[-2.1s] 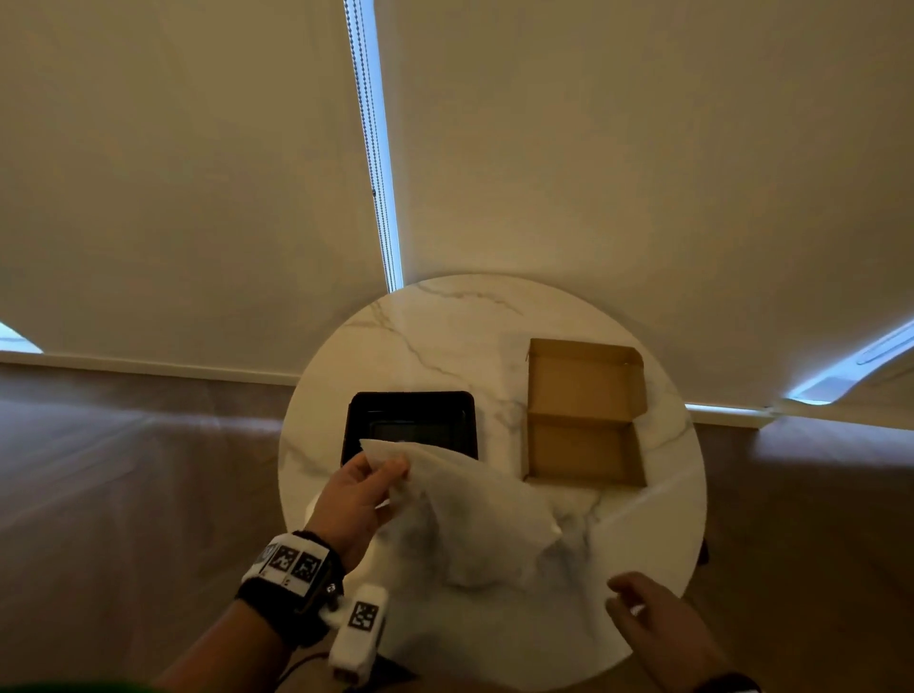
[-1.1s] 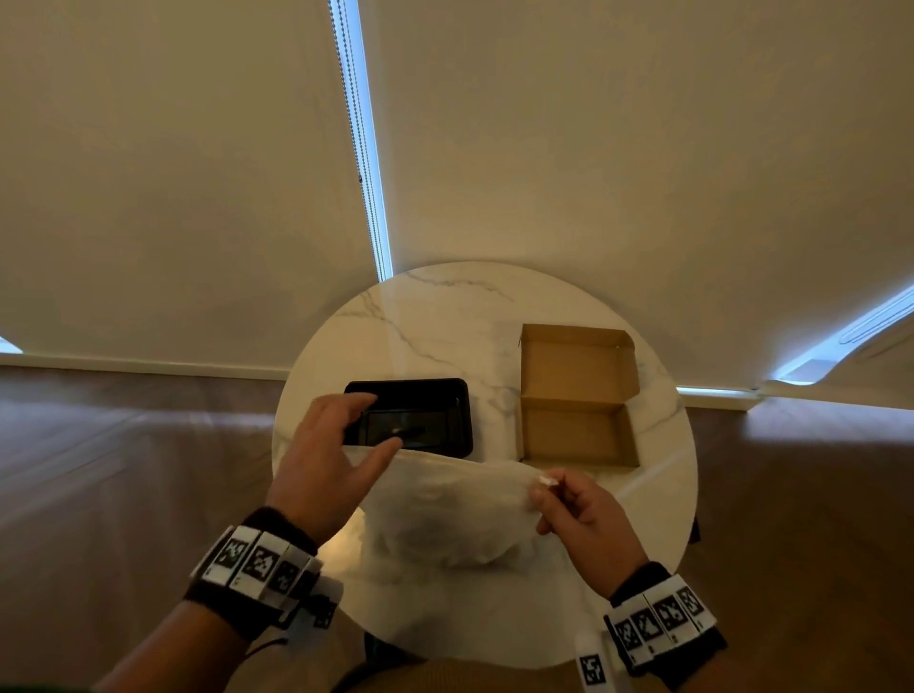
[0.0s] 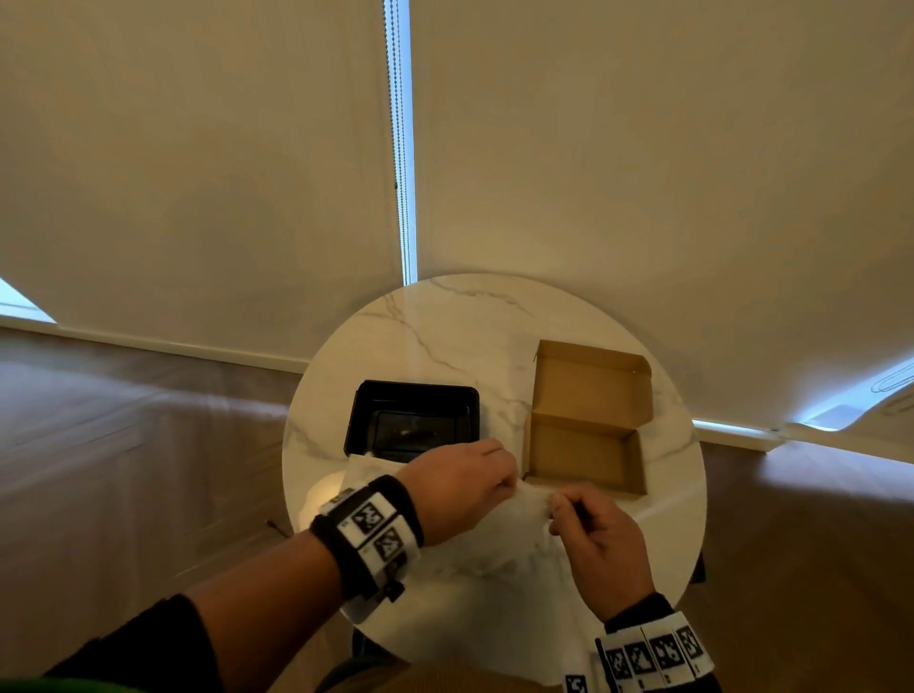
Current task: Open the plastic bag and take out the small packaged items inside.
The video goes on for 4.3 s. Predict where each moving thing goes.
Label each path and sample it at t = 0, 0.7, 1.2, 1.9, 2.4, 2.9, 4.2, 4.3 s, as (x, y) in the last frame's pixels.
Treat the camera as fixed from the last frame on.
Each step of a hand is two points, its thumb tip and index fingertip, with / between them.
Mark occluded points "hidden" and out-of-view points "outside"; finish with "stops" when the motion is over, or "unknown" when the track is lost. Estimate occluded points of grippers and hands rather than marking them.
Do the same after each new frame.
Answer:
translucent plastic bag: (493, 536) (473, 530) (469, 550) (467, 537) (472, 528) (475, 519) (471, 536) (472, 534)
left hand: (514, 484)/(510, 484) (386, 496)/(386, 495) (461, 497)/(446, 489) (449, 457)/(440, 464) (404, 455)/(417, 464) (415, 474)/(428, 486) (433, 507)/(423, 495) (431, 489)/(427, 491)
right hand: (557, 497)/(551, 510) (566, 501)/(569, 496) (485, 493)/(488, 505) (561, 514)/(546, 534) (550, 535)/(532, 532) (559, 504)/(540, 494) (516, 525)/(528, 487) (532, 510)/(537, 491)

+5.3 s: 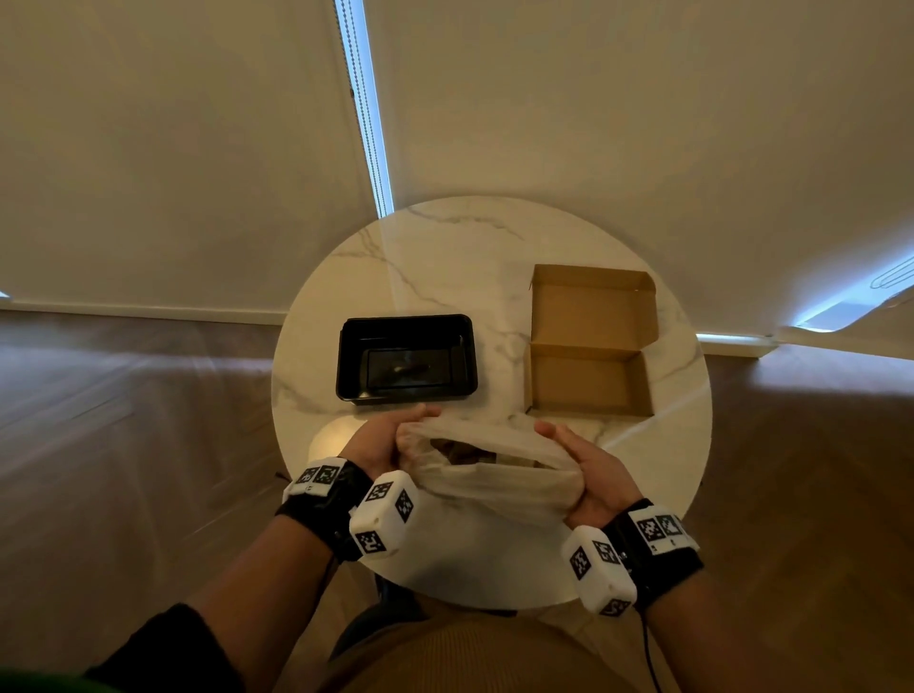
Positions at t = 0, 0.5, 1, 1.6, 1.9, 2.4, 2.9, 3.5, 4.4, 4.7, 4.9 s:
translucent plastic bag: (488, 469) (483, 495) (492, 478) (489, 484) (491, 486) (476, 481) (486, 489) (486, 473) (481, 507) (478, 496) (474, 491)
left hand: (422, 408)/(440, 418) (464, 444)/(433, 435) (444, 482)/(439, 430) (443, 446)/(451, 459) (440, 458)/(452, 469) (422, 448)/(433, 445) (411, 453)/(426, 443) (423, 466)/(432, 468) (446, 500)/(453, 495) (414, 498)/(450, 458) (408, 510)/(441, 456)
right hand: (558, 425)/(534, 428) (510, 498)/(541, 438) (551, 434)/(549, 427) (546, 466)/(537, 467) (539, 457)/(517, 454) (513, 505)/(512, 469) (543, 500)/(568, 475) (554, 484)/(553, 473) (525, 506)/(512, 500) (534, 493)/(522, 451) (522, 501)/(520, 441)

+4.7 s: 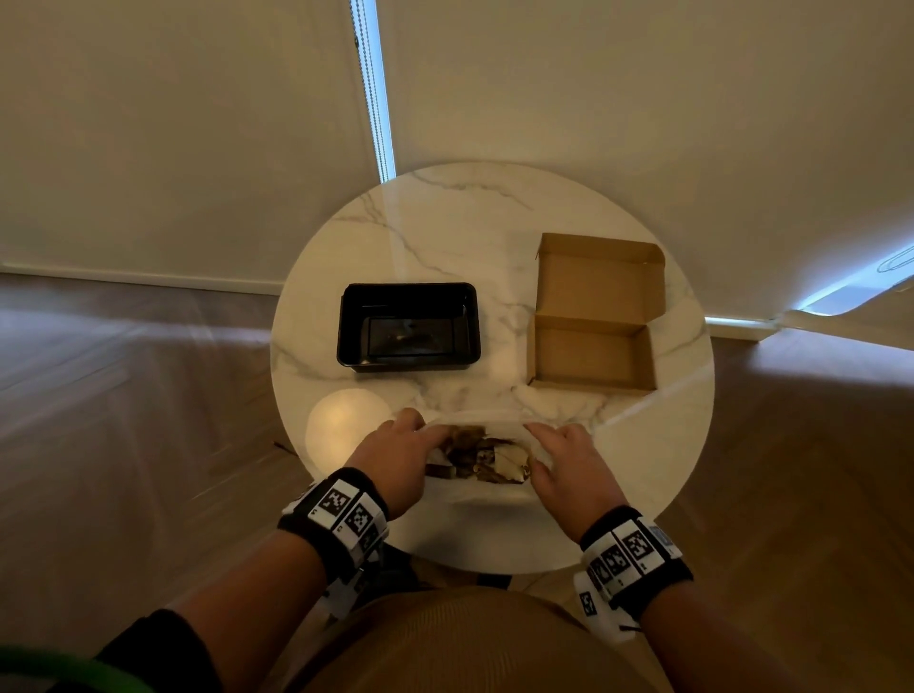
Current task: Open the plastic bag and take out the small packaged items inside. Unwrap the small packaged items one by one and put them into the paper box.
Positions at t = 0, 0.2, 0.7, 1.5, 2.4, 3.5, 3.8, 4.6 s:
translucent plastic bag: (480, 462) (476, 456) (446, 442) (450, 440) (469, 455) (468, 430) stops
white tea bag: hidden hidden hidden (480, 430) (489, 409) (464, 407) (522, 380) (542, 347)
left hand: (415, 463)/(452, 424) (409, 474)/(443, 422) (415, 454)/(421, 422) (406, 445)/(414, 416) (481, 438)/(476, 429) (461, 395)/(463, 390) (461, 416)/(462, 414) (477, 437)/(470, 421)
right hand: (535, 461)/(524, 419) (523, 468)/(522, 409) (465, 442)/(472, 445) (477, 436)/(490, 438) (494, 406)/(490, 402) (472, 400)/(482, 390) (523, 390)/(527, 390) (554, 319)/(552, 317)

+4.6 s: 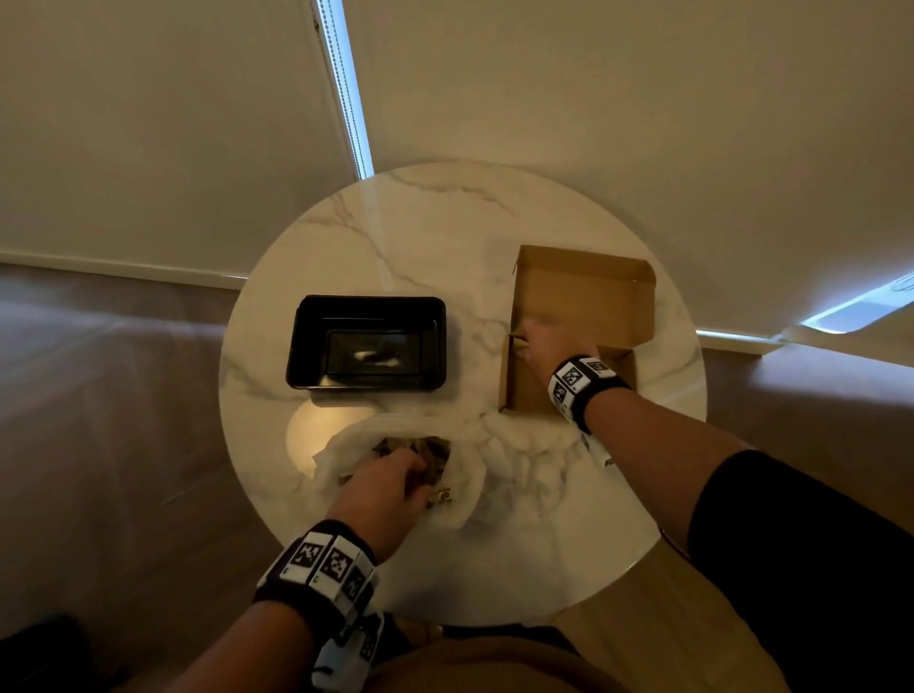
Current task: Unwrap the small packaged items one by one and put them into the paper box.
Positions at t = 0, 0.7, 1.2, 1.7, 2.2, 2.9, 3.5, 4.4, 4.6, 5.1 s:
white tea bag: (509, 377) (529, 349) (529, 349) (529, 349) (529, 349) (529, 349) hidden hidden hidden hidden
white tea bag: hidden hidden hidden (450, 452) (440, 464) (503, 454) (528, 349) (529, 340) stops
left hand: (430, 478)/(426, 457) (471, 480)/(458, 436) (435, 444)/(442, 432) (439, 456)/(437, 458) (428, 472)/(432, 474) (404, 459)/(400, 464) (414, 476)/(419, 465) (456, 495)/(461, 480) (457, 485)/(459, 479) (424, 444)/(430, 448)
right hand: (530, 341)/(528, 338) (475, 442)/(476, 440) (492, 466)/(478, 445) (483, 468)/(481, 436) (447, 450)/(436, 430) (520, 455)/(521, 450) (535, 349)/(540, 347) (522, 411)/(520, 405) (504, 441)/(504, 434) (444, 455)/(438, 420)

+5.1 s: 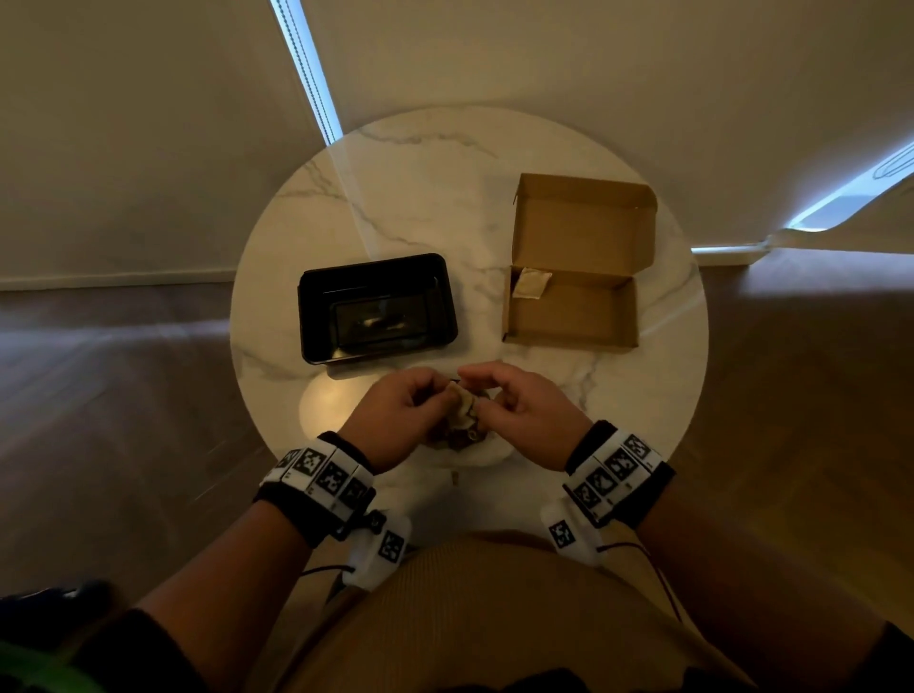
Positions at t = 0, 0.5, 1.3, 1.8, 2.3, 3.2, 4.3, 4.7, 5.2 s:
white tea bag: (461, 407) (466, 399) (507, 374) (514, 411) (526, 402) (530, 291) stops
brown tea bag: hidden hidden hidden hidden hidden hidden (503, 398) (511, 393) (533, 374)
left hand: (453, 394)/(460, 398) (454, 399)/(451, 396) (431, 403)/(436, 390) (449, 462)/(452, 429) (444, 416)/(451, 413) (424, 419)/(435, 400) (445, 374)/(447, 376) (508, 429)/(506, 410) (444, 386)/(457, 387)
right hand: (475, 402)/(462, 371) (475, 382)/(470, 376) (523, 373)/(519, 369) (530, 406)/(526, 404) (543, 397)/(541, 395) (543, 287)/(545, 281) (504, 391)/(504, 389) (517, 384)/(516, 385) (541, 366)/(541, 369)

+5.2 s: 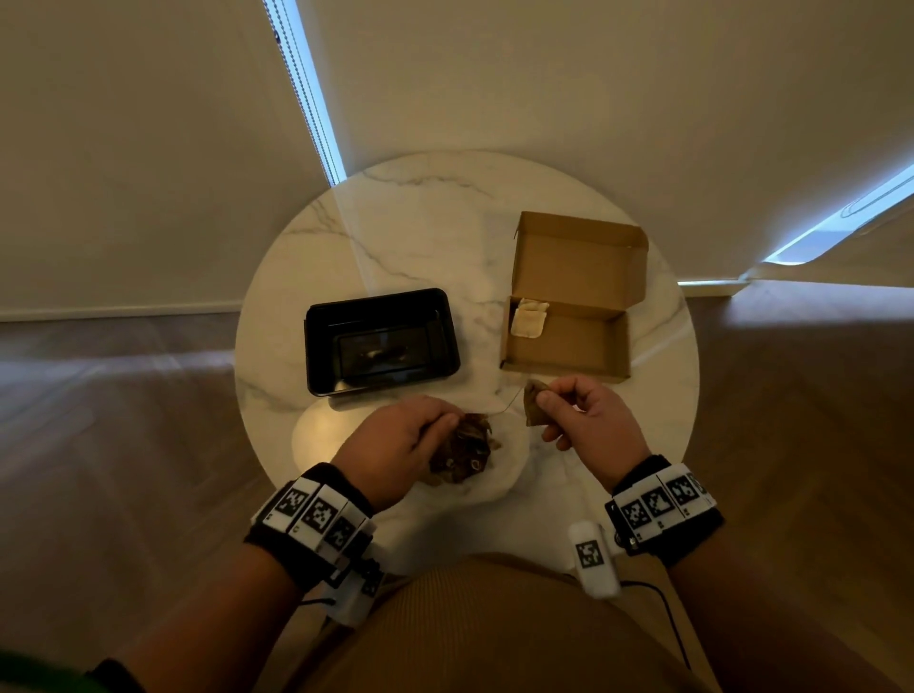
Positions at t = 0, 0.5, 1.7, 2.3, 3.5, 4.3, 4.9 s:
brown tea bag: (536, 403) (546, 418) (560, 416) (575, 358) (513, 404) (537, 404) (516, 414)
left hand: (452, 416)/(464, 416) (474, 432)/(468, 385) (548, 402)/(566, 362) (547, 444)/(545, 449) (511, 384)/(506, 385) (460, 336)/(459, 349) (450, 373)/(466, 376)
right hand: (543, 395)/(543, 398) (553, 411)/(553, 407) (566, 406)/(538, 399) (583, 359)/(583, 354) (527, 401)/(528, 392) (541, 399)/(553, 391) (519, 401)/(502, 400)

